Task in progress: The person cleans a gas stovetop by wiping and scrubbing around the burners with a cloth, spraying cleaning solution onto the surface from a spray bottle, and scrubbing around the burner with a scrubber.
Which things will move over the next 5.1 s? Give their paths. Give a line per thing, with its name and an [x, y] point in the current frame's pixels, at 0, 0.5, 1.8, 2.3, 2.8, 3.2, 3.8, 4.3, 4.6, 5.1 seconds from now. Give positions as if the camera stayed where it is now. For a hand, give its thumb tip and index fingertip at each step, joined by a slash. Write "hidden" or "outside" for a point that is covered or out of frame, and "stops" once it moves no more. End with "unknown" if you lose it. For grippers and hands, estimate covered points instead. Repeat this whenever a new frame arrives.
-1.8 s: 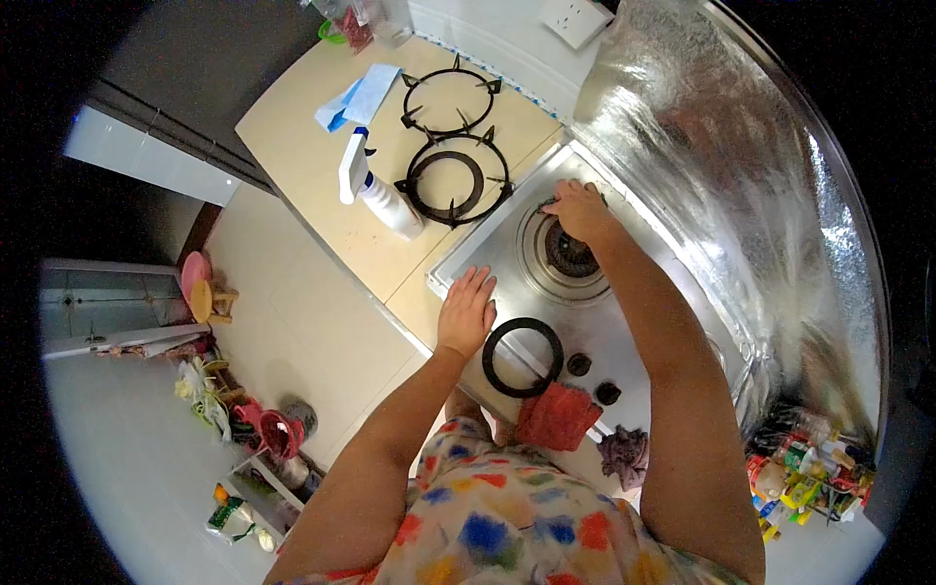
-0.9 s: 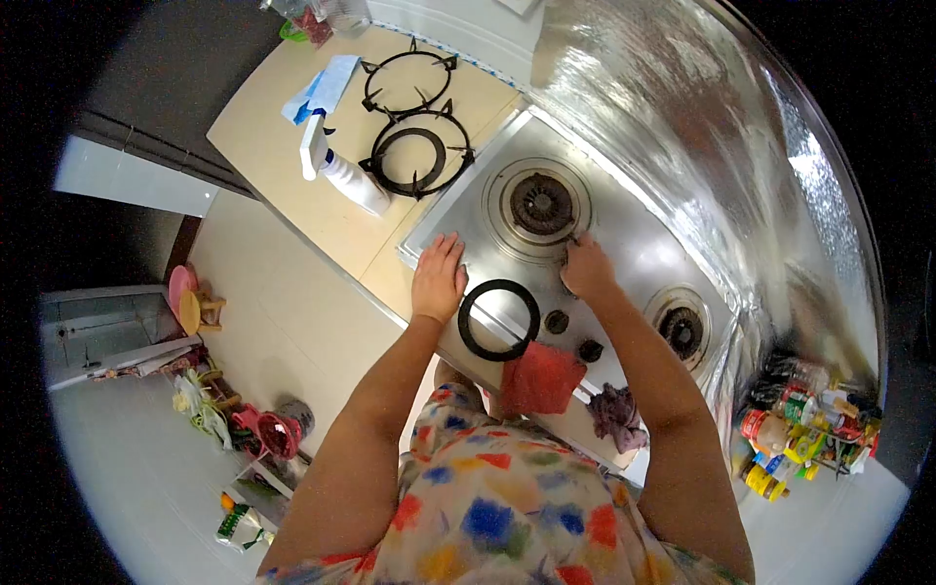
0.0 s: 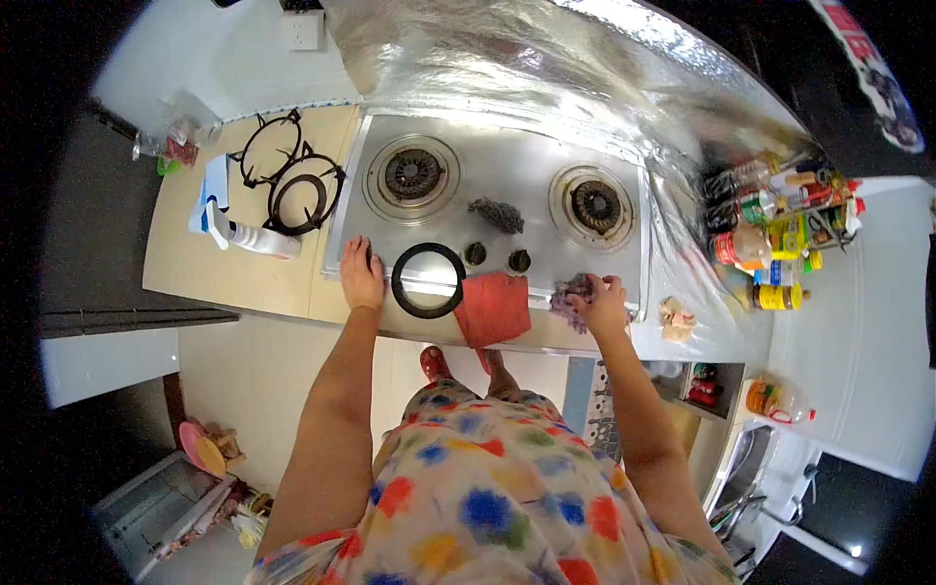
purple cleaning cloth: [573, 300] [568, 278] [537, 189] [484, 164] [478, 157] [461, 147] [391, 119] [358, 133] [347, 149] [345, 176]
left hand: [374, 257]/[367, 241] [363, 256]/[359, 247] [362, 259]/[354, 239] stops
right hand: [577, 299]/[589, 275] [581, 253]/[579, 234] [531, 163]/[524, 172] [481, 173]/[496, 154] [476, 159]/[485, 152] [467, 131]/[477, 119] [393, 131]/[394, 107] [364, 137]/[354, 128] [357, 160]/[349, 150] [352, 190]/[349, 179]

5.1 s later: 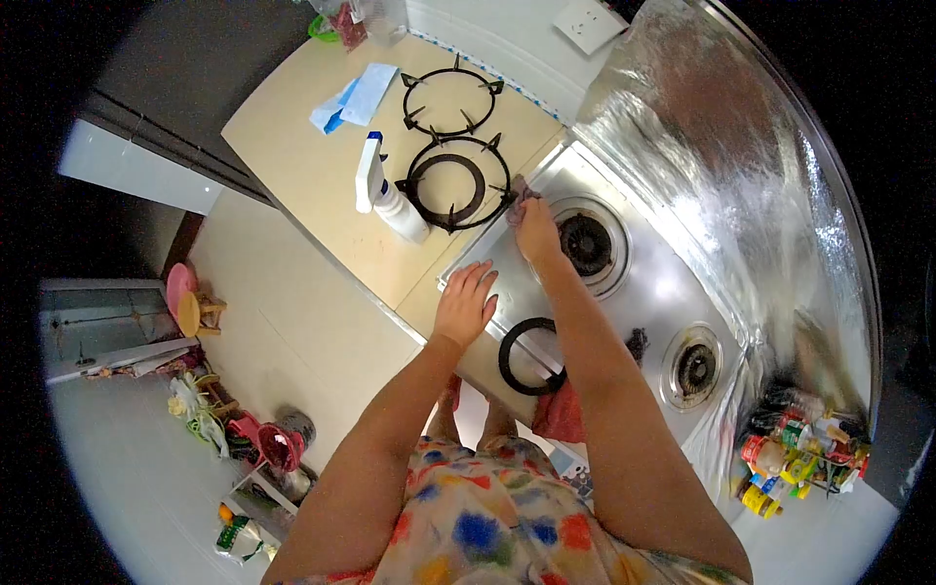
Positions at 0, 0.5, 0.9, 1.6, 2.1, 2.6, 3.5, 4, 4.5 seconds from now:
steel wool scrubber: [636, 345] [636, 345] [636, 345] [634, 358] [651, 312] [655, 273] [641, 241] [639, 229] [634, 214]
purple cleaning cloth: [521, 199] [518, 270] [564, 300] [596, 313] stops
left hand: [494, 300]/[494, 273] [494, 299]/[494, 275] [495, 299]/[496, 274] [493, 298]/[495, 277] [503, 281]/[502, 264] stops
right hand: [519, 218]/[523, 205] [524, 290]/[525, 278] [584, 314]/[580, 302] [646, 344]/[656, 338] [660, 292]/[669, 289] [649, 278]/[660, 263] [640, 242]/[639, 233] [631, 232]/[634, 227] [627, 216]/[631, 213]

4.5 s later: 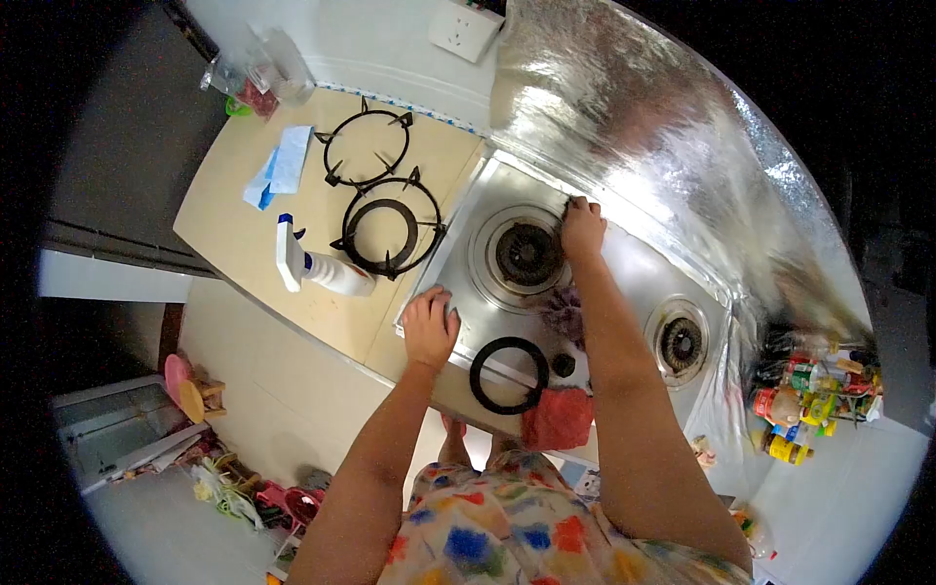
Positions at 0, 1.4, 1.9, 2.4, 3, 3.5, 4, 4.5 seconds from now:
steel wool scrubber: [569, 209] [564, 213] [527, 198] [507, 191] [510, 176] [501, 185] [507, 183] [459, 249]
right hand: [567, 211]/[571, 206] [568, 220]/[565, 212] [526, 202]/[530, 198] [508, 195]/[510, 188] [511, 181]/[506, 177] [502, 193]/[498, 187] [506, 193]/[505, 182] [464, 256]/[453, 242]

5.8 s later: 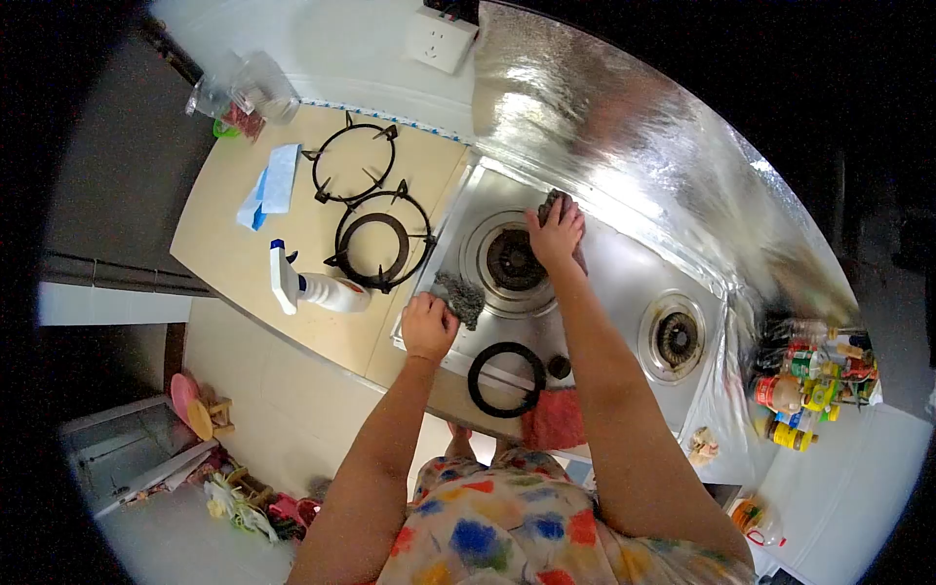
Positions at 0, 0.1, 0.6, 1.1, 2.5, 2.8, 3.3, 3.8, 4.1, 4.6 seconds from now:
steel wool scrubber: [461, 297] [461, 297] [461, 297] [461, 297] [485, 352] [507, 376] stops
purple cleaning cloth: [559, 216] [549, 212] [528, 205] [506, 201] [490, 315] [558, 289] [496, 209] [550, 221] [573, 253] [573, 306]
right hand: [525, 213]/[559, 198] [512, 208]/[548, 189] [477, 199]/[510, 174] [464, 203]/[464, 181] [502, 333]/[484, 321] [567, 295]/[557, 279] [498, 204]/[486, 199] [562, 220]/[552, 216] [586, 255]/[574, 248] [582, 310]/[571, 300]

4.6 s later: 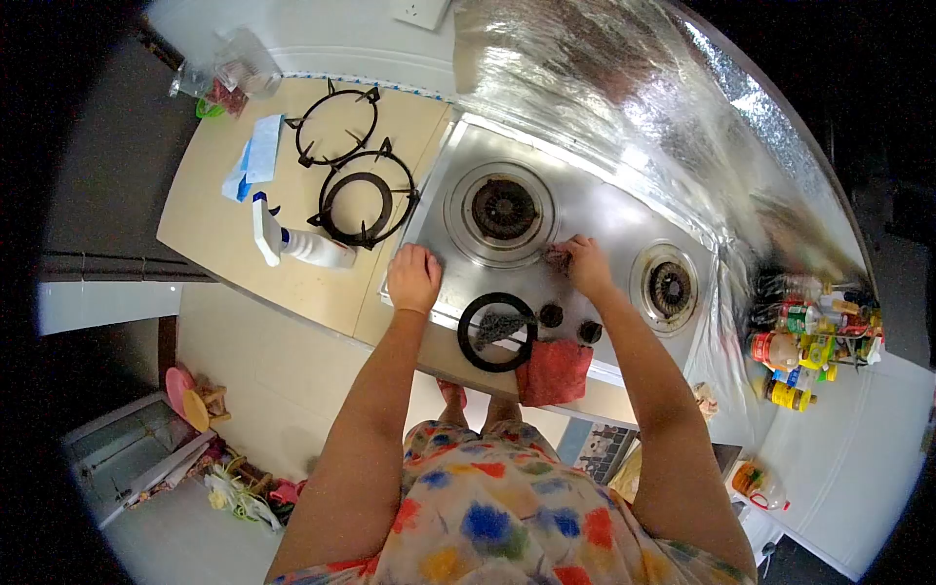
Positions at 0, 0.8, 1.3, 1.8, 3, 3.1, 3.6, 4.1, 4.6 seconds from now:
purple cleaning cloth: [562, 256] [552, 189] [543, 197] [553, 254] [548, 207] [540, 189] [519, 180] [486, 185] [466, 231]
right hand: [571, 258]/[559, 249] [562, 198]/[556, 182] [553, 206]/[539, 195] [530, 260]/[530, 251] [551, 189]/[550, 189] [544, 175]/[543, 175] [484, 166]/[481, 163] [458, 212]/[457, 212] [474, 227]/[463, 228]

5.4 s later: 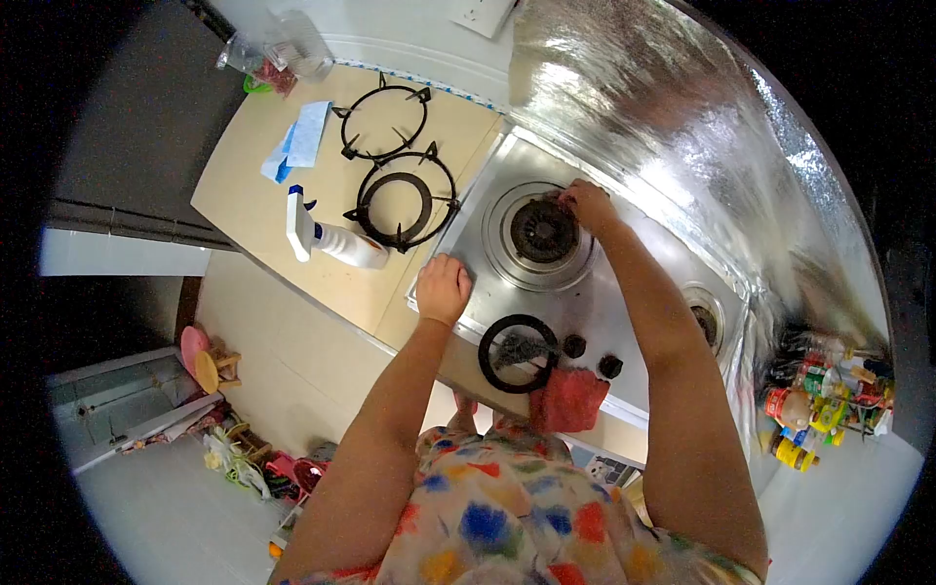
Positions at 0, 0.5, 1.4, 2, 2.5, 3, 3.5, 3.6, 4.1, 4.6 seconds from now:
purple cleaning cloth: [566, 202] [579, 256] [484, 211] [506, 273] [570, 277] [518, 264] [569, 277] [577, 266] [590, 259] [560, 300]
right hand: [569, 202]/[563, 200] [577, 262]/[576, 256] [485, 231]/[487, 210] [515, 290]/[506, 278] [562, 292]/[563, 278] [495, 269]/[492, 248] [567, 286]/[560, 275] [585, 274]/[575, 262] [588, 272]/[580, 257] [524, 288]/[513, 276]

